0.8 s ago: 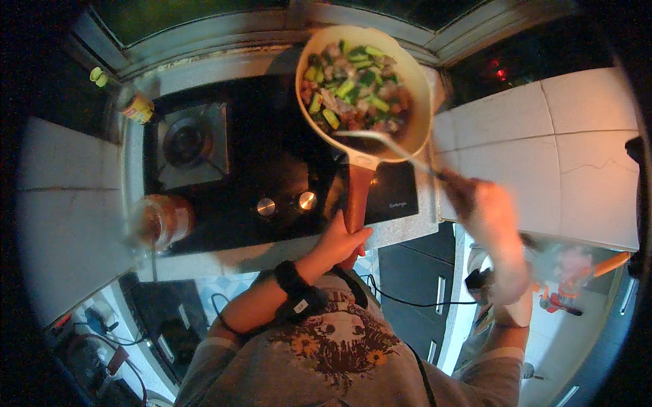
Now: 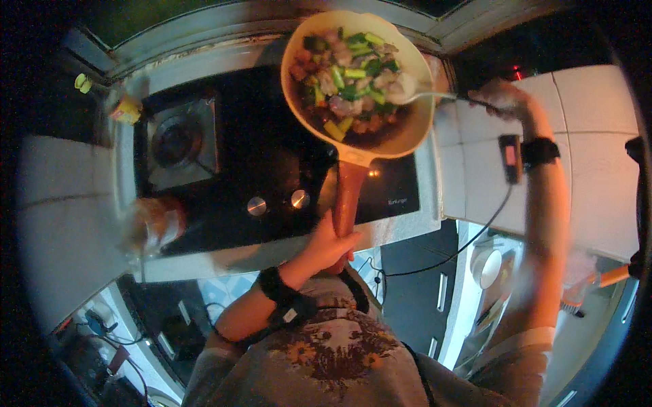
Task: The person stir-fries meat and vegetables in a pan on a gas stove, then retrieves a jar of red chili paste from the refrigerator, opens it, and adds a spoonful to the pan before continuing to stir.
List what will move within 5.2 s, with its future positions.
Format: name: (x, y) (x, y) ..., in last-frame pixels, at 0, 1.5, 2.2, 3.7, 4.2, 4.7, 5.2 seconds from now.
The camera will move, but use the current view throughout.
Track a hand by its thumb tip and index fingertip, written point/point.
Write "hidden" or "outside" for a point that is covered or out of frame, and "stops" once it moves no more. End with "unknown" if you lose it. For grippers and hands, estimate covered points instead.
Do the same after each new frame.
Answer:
cream pan with wooden handle: (358, 94) (370, 91) (370, 97) (364, 94) (363, 100) stops
cream spatula with dark handle: (446, 96) (411, 48) (436, 159) (427, 80) (404, 96) (366, 138) (437, 97)
left hand: (360, 233)/(348, 218) (346, 223)/(337, 205) (359, 229)/(347, 220) (359, 239)/(347, 221) (360, 239)/(347, 220) (360, 238)/(345, 227) (358, 244)/(346, 229)
right hand: (469, 95)/(480, 112) (428, 55)/(431, 54) (473, 187)/(471, 173) (450, 86)/(452, 94) (449, 139)/(452, 128) (423, 210)/(415, 174) (464, 155)/(461, 130)

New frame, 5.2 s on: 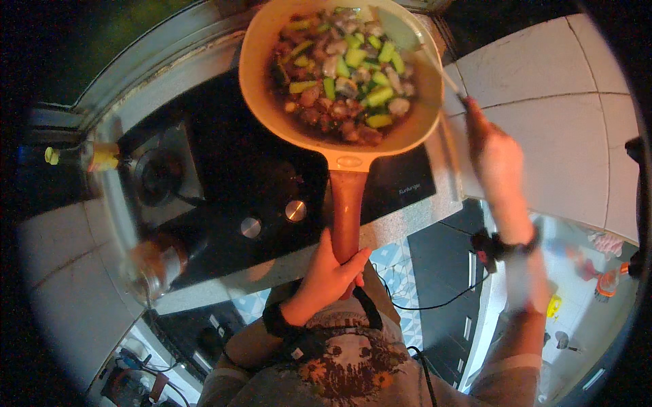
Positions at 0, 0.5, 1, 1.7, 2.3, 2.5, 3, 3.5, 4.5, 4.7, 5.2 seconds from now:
cream spatula with dark handle: (433, 61) (357, 145) (385, 87) (359, 67) (418, 113) (434, 166) (380, 65) (474, 156) (403, 37) (412, 37) (365, 35)
left hand: (366, 253)/(350, 236) (365, 250)/(351, 231) (367, 250)/(352, 231) (376, 252)/(358, 242) (375, 251)/(358, 241) (375, 249)/(358, 238) (375, 248)/(357, 239) (371, 245)/(355, 230) (371, 243)/(355, 219) (369, 244)/(353, 222) (369, 245)/(354, 229)
right hand: (479, 129)/(471, 98) (436, 234)/(419, 189) (446, 153)/(438, 125) (439, 107)/(419, 84) (486, 158)/(472, 130) (499, 204)/(490, 173) (439, 116)/(423, 85) (532, 195)/(527, 171) (434, 47)/(446, 45) (488, 54)/(491, 46) (425, 60)/(424, 50)

